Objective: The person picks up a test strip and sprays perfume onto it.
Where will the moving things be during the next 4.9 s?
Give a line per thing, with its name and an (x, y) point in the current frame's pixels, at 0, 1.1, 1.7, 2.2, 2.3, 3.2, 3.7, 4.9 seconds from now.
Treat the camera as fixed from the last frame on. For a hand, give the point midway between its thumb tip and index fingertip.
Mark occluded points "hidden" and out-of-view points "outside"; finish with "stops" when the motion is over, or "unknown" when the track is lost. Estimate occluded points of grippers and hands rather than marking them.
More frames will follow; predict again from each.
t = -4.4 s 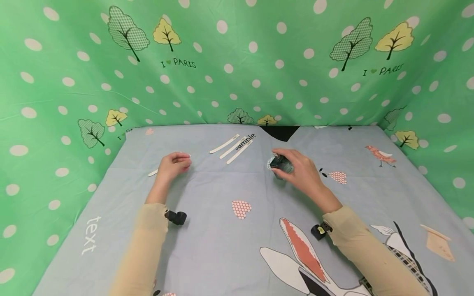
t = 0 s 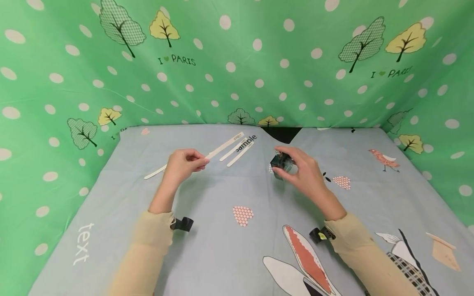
white paper test strip: (224, 146) (236, 148) (235, 147) (236, 146) (237, 146) (243, 147) (248, 153) (248, 157)
left hand: (202, 162) (214, 164) (215, 163) (216, 160) (217, 159) (228, 159) (236, 164) (210, 159)

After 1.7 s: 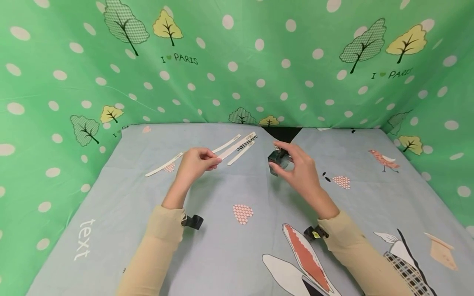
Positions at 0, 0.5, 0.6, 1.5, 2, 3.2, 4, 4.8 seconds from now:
dark glass perfume bottle: (279, 159) (283, 162) (284, 163) (288, 164) stops
white paper test strip: (236, 146) (237, 144) (238, 144) (244, 146) (249, 152) stops
left hand: (216, 161) (217, 158) (218, 158) (229, 158) (237, 163) (211, 158) (182, 154) (154, 157)
right hand: (271, 154) (274, 157) (274, 157) (278, 158) stops

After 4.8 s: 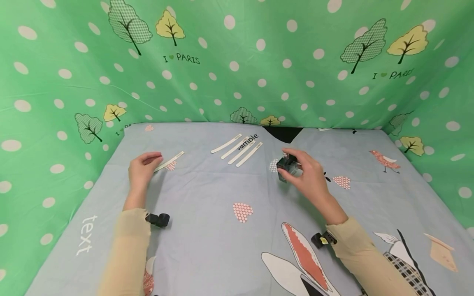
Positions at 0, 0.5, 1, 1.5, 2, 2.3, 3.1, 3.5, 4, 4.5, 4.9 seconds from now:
white paper test strip: (167, 163) (167, 163) (168, 162) (166, 163) (171, 163) (175, 157) (206, 146) (223, 148) (237, 148) (243, 148) (244, 148)
left hand: (156, 156) (144, 162) (150, 168) (149, 171) (148, 169) (150, 163) (180, 152) (196, 152) (211, 153) (218, 153) (220, 152)

